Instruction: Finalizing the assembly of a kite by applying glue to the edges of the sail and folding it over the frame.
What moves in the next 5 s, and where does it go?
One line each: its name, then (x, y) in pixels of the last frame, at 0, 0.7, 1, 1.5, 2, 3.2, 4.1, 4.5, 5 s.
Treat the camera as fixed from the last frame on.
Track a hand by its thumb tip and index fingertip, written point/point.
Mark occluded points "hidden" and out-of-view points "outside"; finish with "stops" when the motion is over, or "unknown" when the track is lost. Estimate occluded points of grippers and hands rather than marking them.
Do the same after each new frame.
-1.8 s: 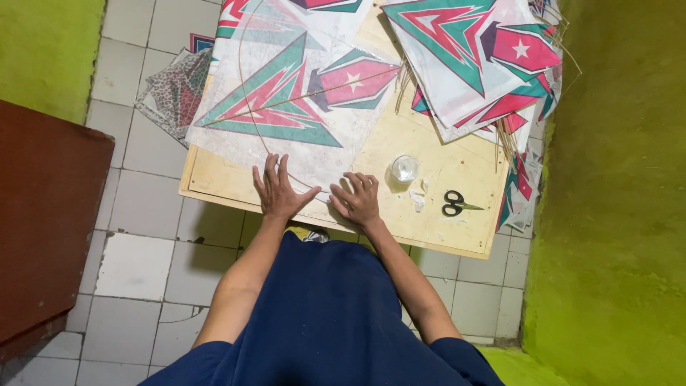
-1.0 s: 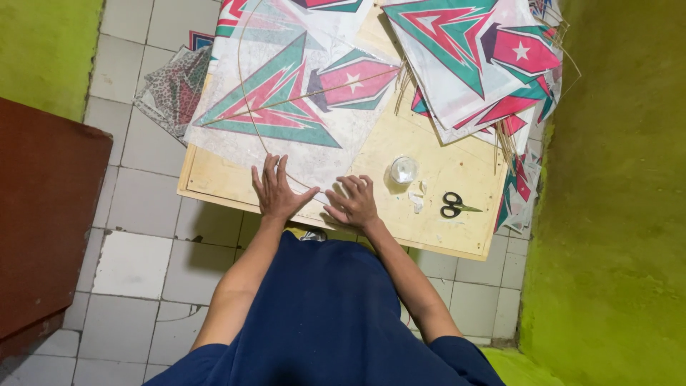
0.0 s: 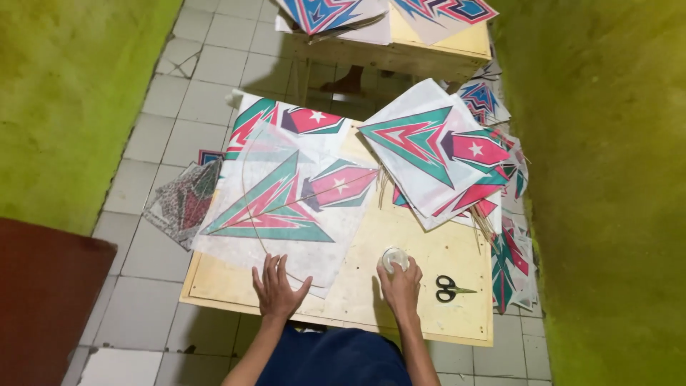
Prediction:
right hand: (380, 268)/(390, 265) (387, 264)/(395, 263) (385, 261)/(394, 257) (354, 281)/(367, 268) (332, 282)/(332, 265) (331, 284)/(331, 267) (330, 286)/(328, 273) (382, 263)/(394, 256) (377, 262)/(390, 259)

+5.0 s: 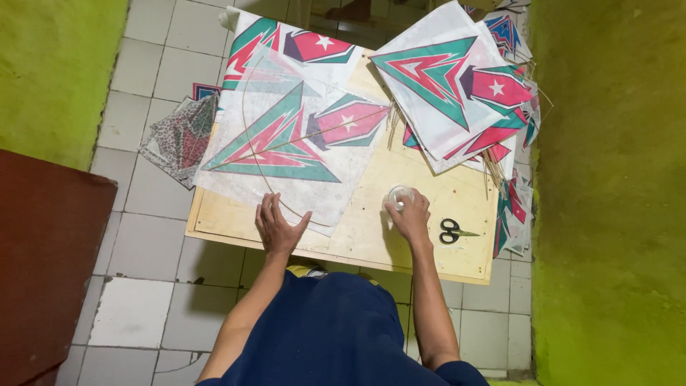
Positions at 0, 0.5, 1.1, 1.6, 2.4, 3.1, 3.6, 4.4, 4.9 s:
left hand: (311, 215)/(279, 195) (310, 216)/(279, 196) (328, 245)/(323, 220) (326, 244)/(322, 226) stops
right hand: (385, 203)/(397, 201) (388, 204)/(401, 199) (342, 215)/(349, 197) (341, 219)/(341, 210) (335, 222)/(336, 208) (330, 240)/(329, 228) (339, 227)/(339, 219) (394, 204)/(400, 203) (396, 204)/(405, 202)

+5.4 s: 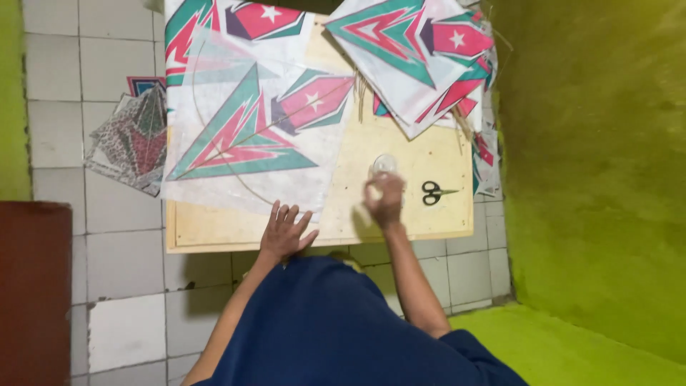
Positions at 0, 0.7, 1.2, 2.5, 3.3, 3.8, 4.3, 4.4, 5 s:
left hand: (318, 230)/(310, 213) (318, 229)/(310, 214) (318, 230)/(309, 215) (316, 249)/(314, 217) (315, 242)/(314, 215) (312, 241)/(311, 214) stops
right hand: (369, 184)/(375, 179) (321, 199)/(324, 184) (323, 201)/(322, 191) (328, 205)/(326, 197) (322, 224)/(321, 216) (320, 221)/(319, 211) (319, 214)/(321, 203) (320, 206)/(324, 193) (337, 190)/(342, 178)

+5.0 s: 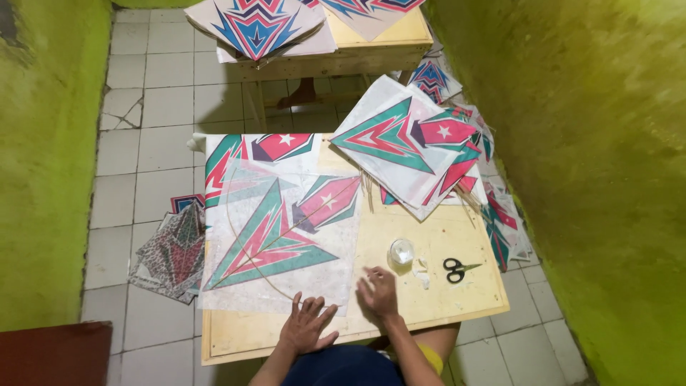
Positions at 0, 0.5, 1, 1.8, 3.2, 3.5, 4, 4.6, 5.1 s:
left hand: (338, 334)/(335, 306) (337, 331)/(333, 308) (337, 331)/(333, 309) (338, 329)/(336, 310) (335, 327)/(325, 314) (333, 325)/(325, 308) (329, 320)/(322, 302) stops
right hand: (359, 281)/(363, 269) (392, 252)/(396, 254) (392, 252)/(398, 254) (397, 253)/(405, 248) (350, 275)/(349, 256) (352, 276)/(344, 268) (345, 282)/(341, 274) stops

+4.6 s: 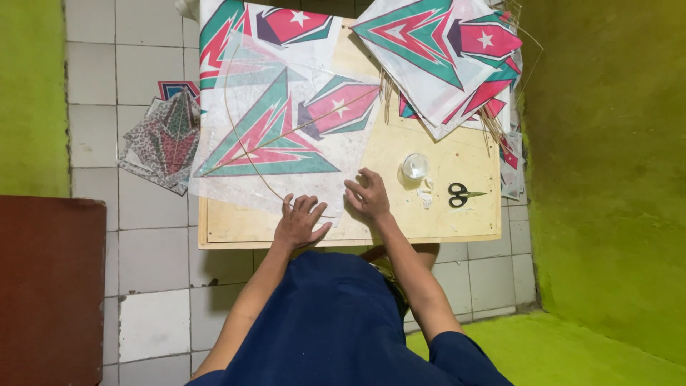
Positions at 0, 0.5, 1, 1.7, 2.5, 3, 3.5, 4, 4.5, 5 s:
right hand: (346, 190)/(345, 183) (349, 190)/(349, 182) (353, 189)/(354, 178) (349, 190)/(352, 180) (352, 189)/(354, 180) (353, 187)/(355, 178) (351, 188)/(353, 178) (352, 190)/(353, 181) (350, 194)/(350, 186) (347, 202)/(349, 198)

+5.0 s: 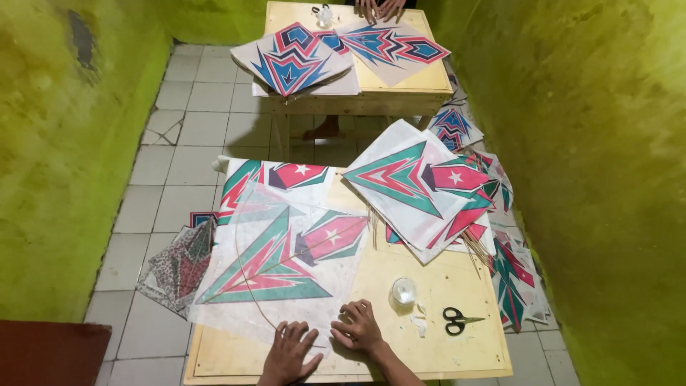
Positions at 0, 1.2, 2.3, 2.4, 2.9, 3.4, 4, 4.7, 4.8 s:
left hand: (322, 356)/(315, 333) (308, 338)/(295, 318) (309, 337)/(296, 319) (309, 337)/(297, 319) (310, 340)/(303, 318) stops
right hand: (331, 329)/(333, 325) (394, 298)/(400, 291) (393, 297)/(401, 297) (393, 296)/(401, 297) (393, 293)/(406, 279) (360, 312)/(364, 300) (346, 307)/(346, 301) (343, 310)/(340, 300) (343, 314)/(341, 305)

